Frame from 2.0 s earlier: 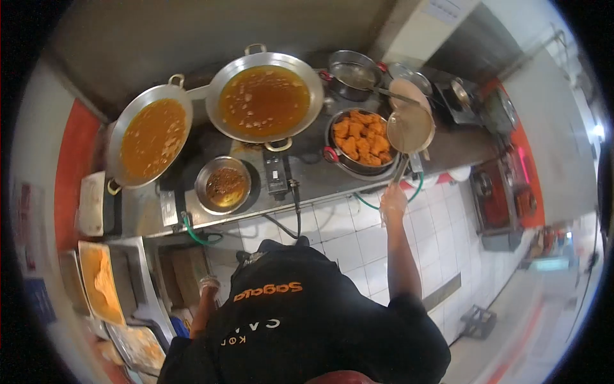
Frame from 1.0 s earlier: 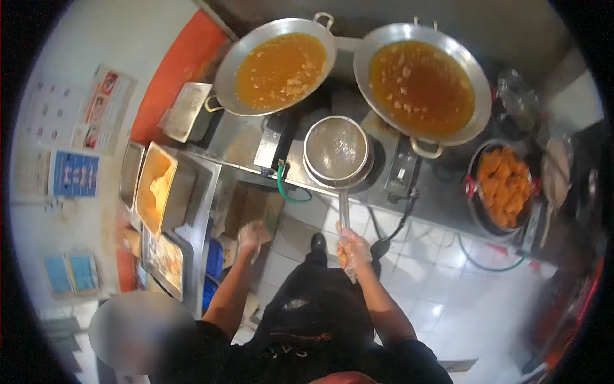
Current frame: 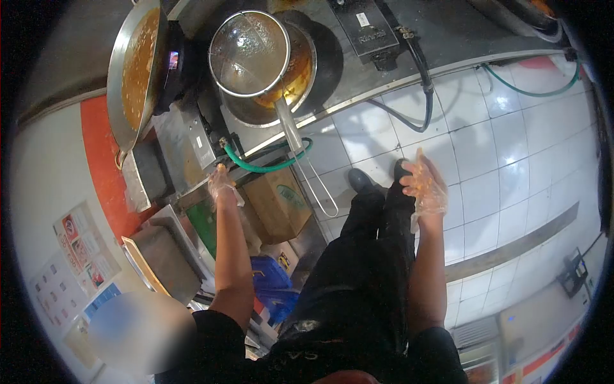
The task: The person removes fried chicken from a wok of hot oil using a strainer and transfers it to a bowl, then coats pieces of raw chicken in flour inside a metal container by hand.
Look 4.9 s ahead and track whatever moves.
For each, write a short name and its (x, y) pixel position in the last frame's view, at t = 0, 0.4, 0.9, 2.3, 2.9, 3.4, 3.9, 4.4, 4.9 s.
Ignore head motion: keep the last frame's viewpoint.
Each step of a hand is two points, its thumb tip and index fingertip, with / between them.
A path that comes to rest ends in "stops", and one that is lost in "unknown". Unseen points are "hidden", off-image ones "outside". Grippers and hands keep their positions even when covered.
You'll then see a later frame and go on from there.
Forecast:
black stove knob: (217, 167) (217, 168) (216, 170) (177, 220) hidden hidden hidden hidden hidden
left hand: (222, 164)/(220, 166) (222, 162)/(219, 168) (222, 163)/(220, 167) (250, 289)/(226, 276) (231, 358)/(215, 357) (225, 357)/(210, 354) (164, 302)/(162, 294) (168, 282)/(176, 278) (173, 281)/(169, 274)
right hand: (425, 163)/(419, 157) (422, 178)/(420, 173) (435, 178)/(433, 173) (398, 215)/(399, 146) (147, 304)/(145, 291) (170, 273)/(159, 254) (163, 270)/(154, 256) (160, 260)/(159, 250) (143, 270)/(148, 265)

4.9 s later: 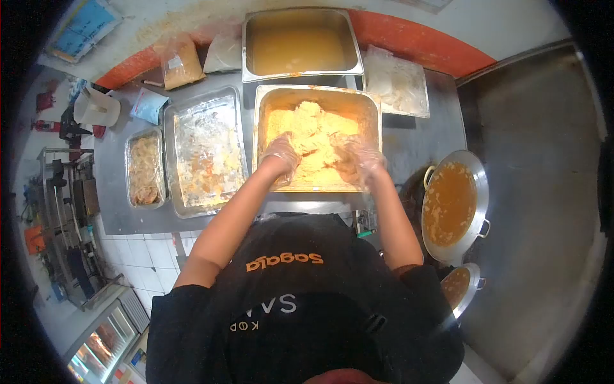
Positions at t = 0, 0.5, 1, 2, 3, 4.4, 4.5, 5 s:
left hand: (298, 155)/(301, 138) (290, 164)/(295, 157) (290, 157)/(293, 143) (316, 134)/(301, 124) (320, 125)/(307, 106) (297, 120)/(294, 117) (299, 120)/(298, 119) (298, 128)/(292, 131)
right hand: (341, 150)/(337, 143) (326, 163)/(326, 157) (329, 153)/(337, 137) (337, 149)/(344, 137) (321, 112)/(327, 110) (339, 125)/(342, 123) (323, 116)/(327, 116) (332, 125)/(333, 127)

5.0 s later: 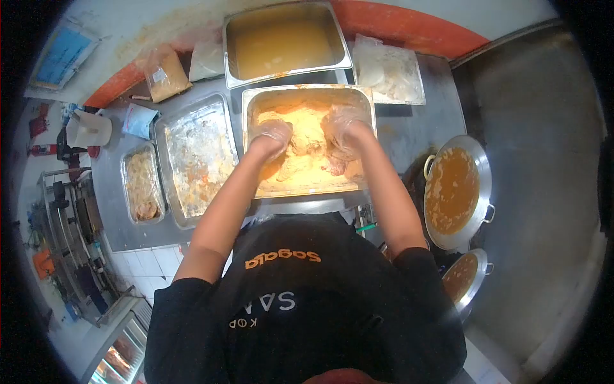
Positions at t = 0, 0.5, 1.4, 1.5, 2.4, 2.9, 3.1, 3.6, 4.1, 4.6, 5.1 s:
left hand: (289, 130)/(283, 133) (287, 145)/(283, 138) (289, 145)/(295, 145) (281, 138)/(292, 137) (274, 135)/(286, 133) (275, 123)/(272, 120) (286, 130)/(275, 126) (282, 118)/(281, 119) (301, 147)/(304, 153) (293, 147)/(297, 151) (304, 155)/(301, 155)
right hand: (323, 123)/(326, 125) (339, 141)/(342, 133) (321, 129)/(323, 116) (313, 135)/(325, 119) (310, 120)/(317, 113) (331, 134)/(337, 118) (324, 130)/(335, 117) (305, 145)/(311, 124) (326, 160)/(337, 156) (334, 163)/(333, 156) (320, 173)/(329, 163)

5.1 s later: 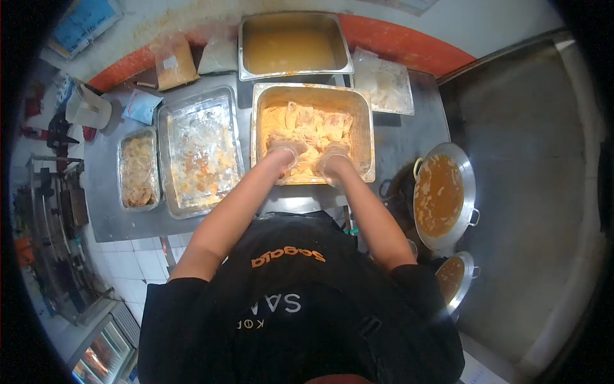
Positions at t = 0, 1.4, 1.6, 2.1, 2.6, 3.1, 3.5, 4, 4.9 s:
left hand: (307, 147)/(303, 148) (290, 156)/(291, 150) (289, 159)/(285, 155) (285, 154)/(283, 149) (291, 149)/(281, 132) (290, 120)/(285, 120) (290, 130)/(288, 132) (292, 132)/(275, 122) (295, 138)/(292, 140)
right hand: (320, 168)/(327, 159) (332, 148)/(329, 126) (319, 156)/(313, 149) (304, 157)/(313, 142) (310, 154)/(315, 144) (319, 133)/(326, 125) (331, 134)/(339, 128) (334, 130)/(342, 118) (330, 134)/(340, 117)

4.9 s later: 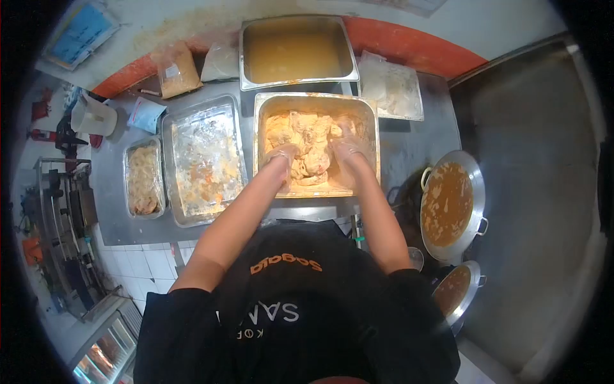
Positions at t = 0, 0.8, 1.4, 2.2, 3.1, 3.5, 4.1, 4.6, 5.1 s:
floured raw chicken piece: hidden (303, 145) (303, 146) (286, 144) (187, 188) (198, 191) stops
floured raw chicken piece: hidden (333, 156) (322, 146) (329, 147) (222, 161) stops
floured raw chicken piece: hidden hidden hidden (300, 126) (300, 126) (285, 126) (290, 133) (288, 127) (307, 129)
floured raw chicken piece: hidden hidden hidden (334, 127) (321, 121) (319, 126) (332, 127) (336, 133) (333, 121)
left hand: (299, 150)/(296, 150) (293, 155)/(286, 153) (300, 145)/(297, 142) (281, 144)/(278, 134) (192, 181)/(183, 163) (290, 129)/(289, 123) (295, 133)/(290, 129) (294, 138)/(290, 130) (312, 134)/(311, 132)
right hand: (335, 145)/(345, 127) (340, 164)/(345, 147) (328, 141)/(330, 134) (342, 139)/(348, 127) (312, 124)/(315, 117) (327, 130)/(333, 122) (340, 128)/(347, 120) (339, 138)/(349, 129) (334, 129)/(338, 122)

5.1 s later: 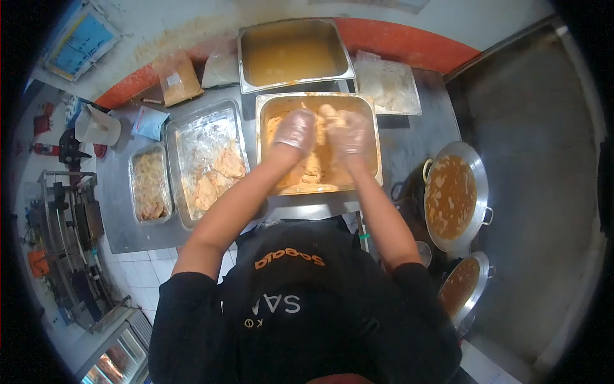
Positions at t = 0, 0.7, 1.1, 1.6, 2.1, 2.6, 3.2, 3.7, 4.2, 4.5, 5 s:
floured raw chicken piece: (307, 127) (203, 181) (198, 189) stops
floured raw chicken piece: (332, 119) (271, 134) (227, 167) (227, 167) (227, 167) (227, 167) (227, 167) (227, 167) (227, 167) hidden hidden
floured raw chicken piece: hidden hidden hidden (296, 125) (309, 122) (314, 121) (292, 124) (295, 121) (272, 124) (193, 168) hidden
floured raw chicken piece: hidden hidden (341, 131) (336, 127) (336, 126) (332, 122) (338, 127) (330, 125) (296, 125) (217, 166) hidden
left hand: (312, 130)/(311, 129) (209, 157)/(206, 150) (196, 178)/(190, 166) (301, 128)/(297, 128) (318, 120)/(310, 113) (319, 126)/(317, 123) (299, 128)/(298, 124) (304, 125)/(300, 123) (274, 133)/(267, 125) (187, 171)/(178, 164) (241, 158)/(239, 142)
right hand: (333, 125)/(337, 119) (278, 130)/(279, 117) (278, 135)/(275, 127) (334, 138)/(331, 125) (335, 133)/(334, 119) (329, 125)/(331, 123) (336, 130)/(341, 125) (323, 123)/(325, 122) (302, 121)/(304, 108) (226, 154)/(226, 144) (338, 117)/(339, 117)

